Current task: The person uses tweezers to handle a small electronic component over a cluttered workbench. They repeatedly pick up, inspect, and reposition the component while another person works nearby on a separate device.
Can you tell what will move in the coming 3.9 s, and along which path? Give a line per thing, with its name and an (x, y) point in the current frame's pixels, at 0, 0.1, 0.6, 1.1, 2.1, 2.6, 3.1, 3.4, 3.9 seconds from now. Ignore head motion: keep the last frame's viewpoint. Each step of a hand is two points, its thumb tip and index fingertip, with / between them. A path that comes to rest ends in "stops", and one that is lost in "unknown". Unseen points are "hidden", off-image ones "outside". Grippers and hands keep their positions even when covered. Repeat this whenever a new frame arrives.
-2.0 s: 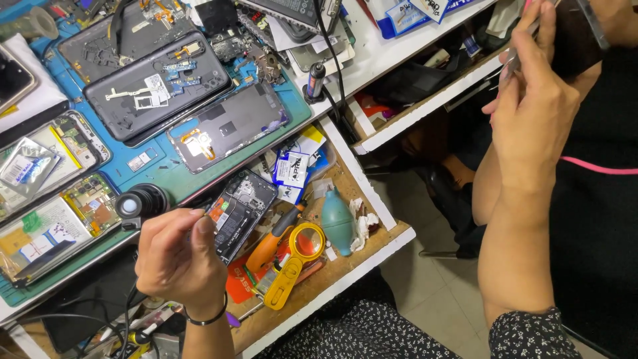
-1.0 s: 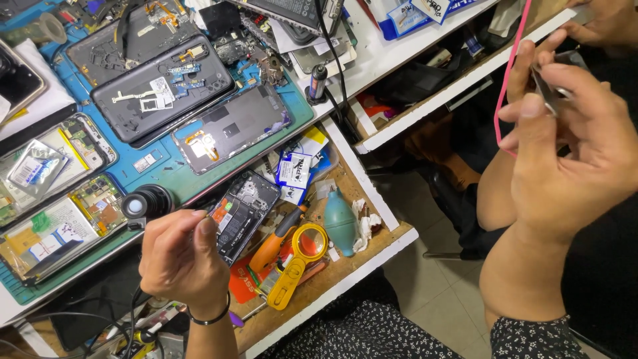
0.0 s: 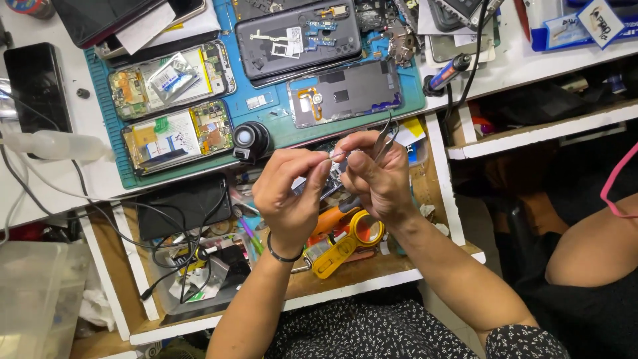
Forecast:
metal tweezers: (382, 143) (380, 144) (439, 124) (412, 166) (325, 139) (432, 80) (416, 132) (413, 156) (409, 153)
tiny thin electronic component: (334, 157) (335, 156) (383, 130) (424, 130) (417, 132) (389, 145) hidden hidden hidden
left hand: (330, 156)/(327, 155) (332, 157)/(330, 155) (385, 164)/(365, 120) (389, 181)/(373, 139) (315, 160)/(318, 124) (424, 85)/(422, 84) (406, 143)/(408, 129) (395, 166)/(400, 152) (390, 158)/(397, 150)
right hand: (351, 153)/(345, 145) (348, 154)/(342, 149) (403, 126)/(395, 125) (444, 118)/(432, 123) (415, 129)/(423, 131) (393, 143)/(396, 141) (406, 139)/(405, 135) (395, 144)/(397, 144) (398, 151)/(399, 148)

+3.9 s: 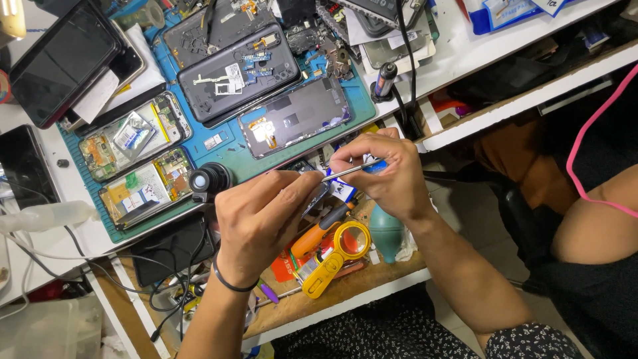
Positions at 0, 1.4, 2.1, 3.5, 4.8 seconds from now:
metal tweezers: (329, 177) (312, 177) (311, 175) (335, 92) (337, 89)
left hand: (310, 186)/(317, 177) (295, 185)/(304, 178) (294, 182)/(305, 176) (330, 95)/(327, 94) (319, 85)/(321, 102)

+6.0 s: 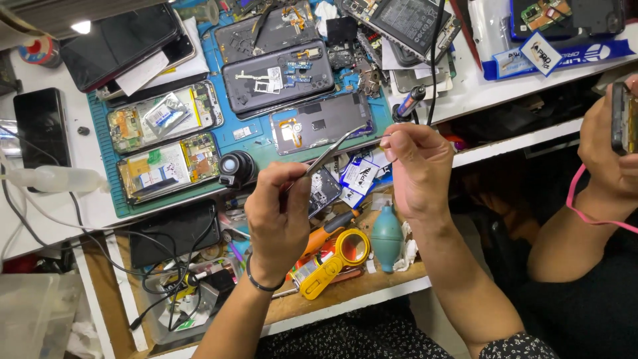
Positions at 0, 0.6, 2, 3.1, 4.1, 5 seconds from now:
metal tweezers: (318, 164) (332, 166) stops
tiny thin electronic component: (380, 147) (382, 120) (379, 132) (375, 134) stops
left hand: (303, 180)/(304, 171) (320, 178)/(319, 177) stops
right hand: (394, 135)/(391, 130) (393, 124)/(392, 115) (388, 135)/(388, 126) (384, 136)/(386, 128) stops

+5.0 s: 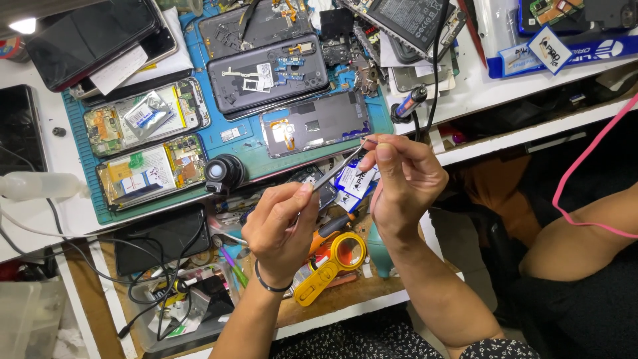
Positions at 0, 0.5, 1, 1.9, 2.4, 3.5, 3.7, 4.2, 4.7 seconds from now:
metal tweezers: (323, 179) (323, 180) (323, 180) (322, 181) (314, 186) (372, 116) (373, 115) (371, 117) (378, 106)
tiny thin electronic component: (368, 141) (368, 140) (367, 141) (367, 142) (369, 142) (366, 206) (368, 204) (368, 198) (372, 198)
left hand: (312, 190)/(312, 189) (313, 190)/(313, 189) (311, 192)/(312, 190) (311, 192)/(312, 192) (305, 194)/(302, 195) (364, 126)/(363, 127) (361, 124)/(364, 128) (358, 127)/(361, 132) (360, 107)/(360, 122)
right hand: (382, 146)/(386, 138) (383, 146)/(387, 138) (381, 148)/(385, 138) (381, 147)/(385, 139) (383, 147)/(385, 137) (367, 219)/(372, 214) (370, 215)/(375, 210) (372, 212)/(376, 204) (378, 212)/(381, 204)

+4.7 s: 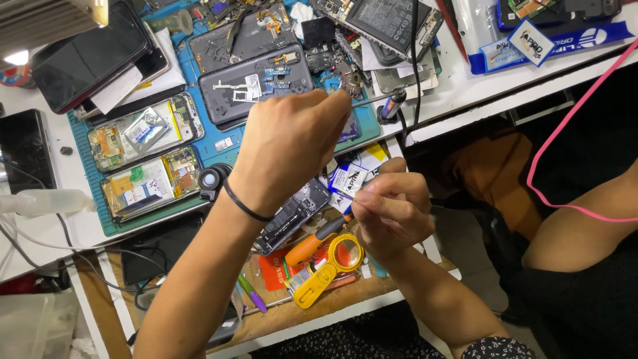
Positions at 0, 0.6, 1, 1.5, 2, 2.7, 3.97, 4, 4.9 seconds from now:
metal tweezers: (349, 107) (361, 95) (290, 121) (314, 199) stops
tiny thin electronic component: (347, 195) (351, 192) (384, 154) (364, 153) (357, 159) stops
left hand: (332, 109)/(334, 123) (321, 114)/(326, 120) (279, 135)/(271, 151) (309, 205)/(306, 203) stops
right hand: (353, 209)/(356, 201) (360, 197)/(367, 197) (393, 160)/(390, 165) (375, 157)/(371, 154) (369, 163)/(367, 161) (367, 165)/(367, 162) stops

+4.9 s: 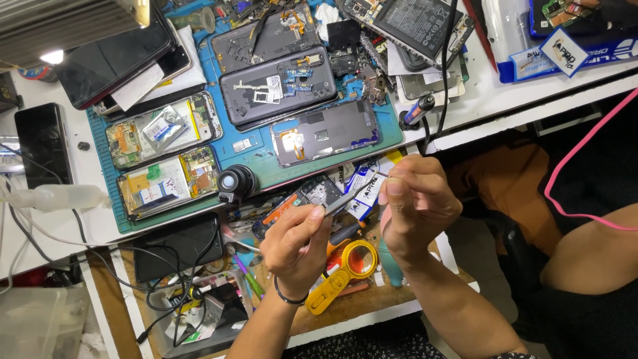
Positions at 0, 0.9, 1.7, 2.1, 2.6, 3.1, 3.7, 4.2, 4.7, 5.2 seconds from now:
metal tweezers: (334, 206) (316, 211) (242, 289) (252, 249) (280, 234) (288, 235) (293, 238) stops
tiny thin electronic component: (381, 174) (380, 173) (377, 168) (383, 160) (380, 166) stops
left hand: (327, 214)/(327, 212) (310, 225)/(302, 227) (261, 298)/(270, 281) (287, 225)/(270, 221) (308, 214)/(290, 216) (315, 213)/(294, 215) (324, 217)/(300, 220) (325, 216)/(299, 223) stops
right hand: (393, 180)/(392, 178) (396, 181)/(395, 185) (388, 174)/(387, 180) (398, 166)/(395, 171) (396, 171)/(393, 178) (392, 176)/(394, 182) stops

